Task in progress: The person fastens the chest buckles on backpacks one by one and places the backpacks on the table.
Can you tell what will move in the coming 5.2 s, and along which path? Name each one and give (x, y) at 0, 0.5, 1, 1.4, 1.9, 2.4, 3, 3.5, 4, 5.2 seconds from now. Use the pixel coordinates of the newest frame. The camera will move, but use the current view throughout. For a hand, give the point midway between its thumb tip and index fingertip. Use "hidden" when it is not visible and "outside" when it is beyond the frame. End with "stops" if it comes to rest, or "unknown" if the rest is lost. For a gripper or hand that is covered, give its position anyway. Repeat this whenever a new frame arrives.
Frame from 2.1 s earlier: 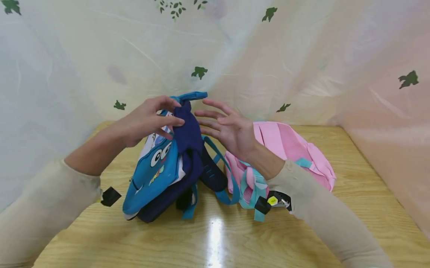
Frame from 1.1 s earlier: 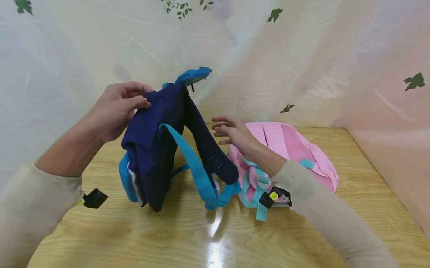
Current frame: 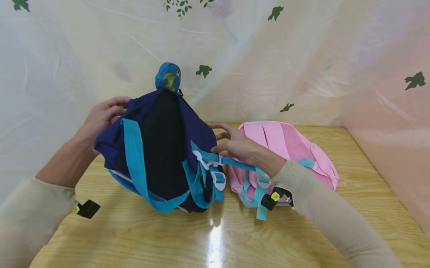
navy and teal backpack: (160, 149) (165, 158) (165, 165) (167, 167) stops
left hand: (131, 105) (131, 121) (133, 140) (135, 146) (137, 149) (137, 151) (166, 168) (173, 178) (169, 175) (163, 167)
right hand: (211, 138) (208, 144) (204, 146) (198, 154) (193, 155) (195, 154) (197, 155) (198, 156) (197, 154) (188, 164)

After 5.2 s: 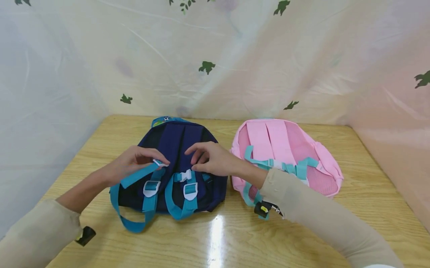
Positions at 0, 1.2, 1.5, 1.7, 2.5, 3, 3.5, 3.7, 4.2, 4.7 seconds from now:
left hand: (165, 165) (160, 161) (159, 161) (158, 159) (158, 156) (159, 154) (159, 156) (160, 157) (161, 160) (164, 161)
right hand: (190, 162) (189, 171) (189, 167) (188, 163) (190, 141) (188, 150) (177, 158) (176, 161) stops

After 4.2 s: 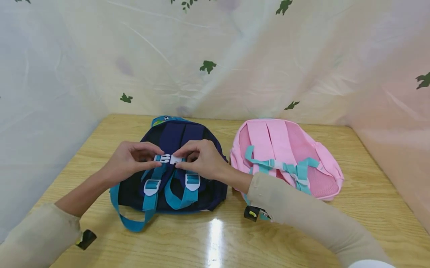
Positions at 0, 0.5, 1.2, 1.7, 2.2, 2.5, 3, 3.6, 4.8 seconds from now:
left hand: (162, 159) (164, 161) (166, 157) (165, 158) (165, 158) (166, 159) (167, 159) (168, 159) (172, 159)

